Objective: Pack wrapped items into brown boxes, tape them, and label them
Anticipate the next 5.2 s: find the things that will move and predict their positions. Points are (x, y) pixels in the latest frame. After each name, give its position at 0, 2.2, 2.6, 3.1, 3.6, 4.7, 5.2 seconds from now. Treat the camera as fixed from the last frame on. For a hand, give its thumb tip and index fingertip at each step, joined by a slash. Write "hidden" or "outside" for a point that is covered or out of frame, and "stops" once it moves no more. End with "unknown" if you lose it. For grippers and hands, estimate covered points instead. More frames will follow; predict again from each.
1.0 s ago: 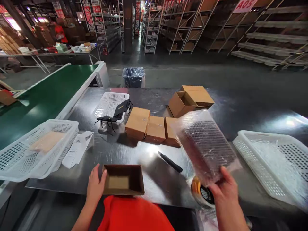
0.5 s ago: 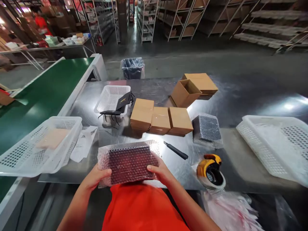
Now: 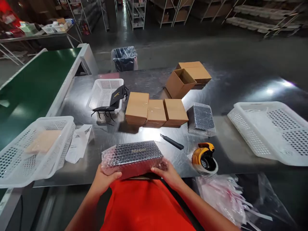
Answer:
bubble-wrapped dark red and black box: (133, 160) (159, 159) (160, 155) (158, 159) (133, 167) (132, 165) (131, 166)
small brown cardboard shipping box: (137, 177) (137, 177) (137, 177) (167, 163) (137, 165) (132, 167) (132, 167)
left hand: (121, 169)/(118, 158) (146, 170)/(140, 153) (142, 166)/(140, 157) (137, 164)/(141, 161) (117, 174)/(112, 158) (132, 170)/(122, 159) (128, 167)/(123, 163)
right hand: (150, 166)/(152, 162) (180, 152)/(172, 149) (181, 149)/(173, 149) (176, 160)/(169, 151) (145, 158)/(141, 157) (138, 172)/(140, 158) (138, 165)/(137, 161)

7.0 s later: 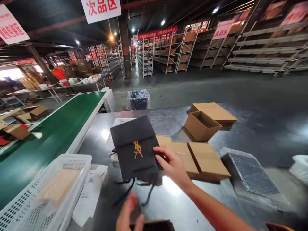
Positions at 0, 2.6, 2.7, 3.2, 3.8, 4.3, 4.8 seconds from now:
small brown cardboard shipping box: (152, 227) (152, 227) (152, 227) (152, 227) (152, 227) (152, 227) outside
black paper gift bag with gold logo: (136, 148) outside outside outside outside outside outside
right hand: (156, 153)/(151, 149) outside outside (156, 230)/(145, 227) outside outside outside/(162, 216)

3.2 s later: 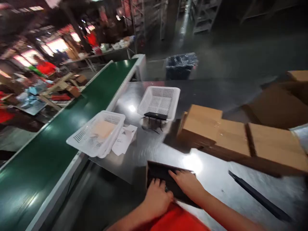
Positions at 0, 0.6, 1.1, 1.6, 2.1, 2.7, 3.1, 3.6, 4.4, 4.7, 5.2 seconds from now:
small brown cardboard shipping box: (171, 184) (171, 184) (171, 184) (175, 185) (176, 184) (178, 189) (177, 188) (168, 186) stops
left hand: (173, 200)/(168, 196) (164, 188)/(163, 183) (164, 186)/(174, 181) (169, 195)/(184, 185) (179, 196)/(186, 198) (179, 195)/(192, 199) (170, 193)/(184, 195) (159, 187)/(166, 186) (150, 192)/(145, 169) (154, 184)/(147, 165) (155, 191)/(157, 179)
right hand: (180, 177)/(169, 172) (175, 186)/(164, 178) (180, 186)/(177, 184) (194, 184)/(189, 170) (194, 183)/(189, 171) (194, 182)/(188, 171) (193, 185)/(181, 169) (175, 182)/(178, 171) (167, 202)/(153, 191) (167, 200)/(155, 195) (178, 179)/(173, 174)

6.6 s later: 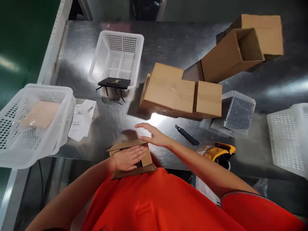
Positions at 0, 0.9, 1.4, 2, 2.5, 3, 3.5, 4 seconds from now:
right hand: (136, 139)/(132, 131) (128, 163)/(122, 161) (112, 175)/(116, 165) (115, 152)/(120, 149) (116, 154)/(123, 149) (131, 150)/(128, 144) (133, 149)/(132, 145) (134, 148)/(133, 145)

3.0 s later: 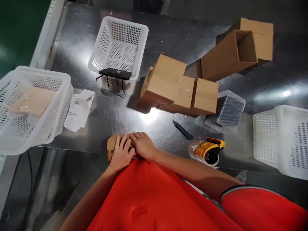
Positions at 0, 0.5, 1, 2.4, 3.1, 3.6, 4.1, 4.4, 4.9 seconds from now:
yellow tape dispenser: (208, 151) (208, 151) (208, 151) (208, 151) (214, 150) (181, 152) (134, 153) stops
left hand: (134, 151)/(133, 150) (131, 158)/(132, 141) (126, 158)/(132, 142) (124, 140)/(121, 135) (126, 155)/(129, 139) (127, 158)/(131, 138) unknown
right hand: (131, 141)/(127, 135) (132, 140)/(131, 137) (133, 139)/(132, 137) (132, 139)/(132, 138) (199, 148)/(207, 152) unknown

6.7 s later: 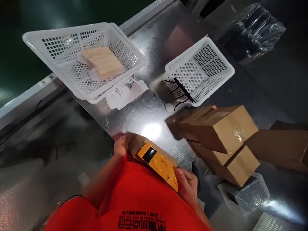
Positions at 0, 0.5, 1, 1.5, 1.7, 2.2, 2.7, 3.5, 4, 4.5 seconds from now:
small brown cardboard shipping box: (150, 153) (155, 154) (155, 156) (169, 165) (170, 166) (177, 170) (179, 170) (178, 162) (179, 167) (167, 160)
yellow tape dispenser: (158, 164) (157, 165) (174, 175) (177, 181) (178, 180) (182, 184) (180, 186) (193, 191) (169, 179) (158, 176)
left hand: (130, 143)/(129, 137) (142, 165)/(145, 133) (142, 159)/(150, 141) (145, 165)/(159, 144) (151, 172)/(162, 148) (150, 170)/(160, 145) (153, 143)/(151, 144) (155, 142)/(150, 144) (157, 144)/(149, 146) (159, 144)/(150, 145)
right hand: (176, 168)/(181, 183) (176, 168)/(181, 183) (190, 179)/(197, 195) (194, 183)/(196, 196) (194, 183)/(195, 195) (195, 184)/(194, 194) (192, 188)/(189, 196) (202, 190)/(204, 202) (178, 184)/(176, 190) (167, 179)/(166, 186)

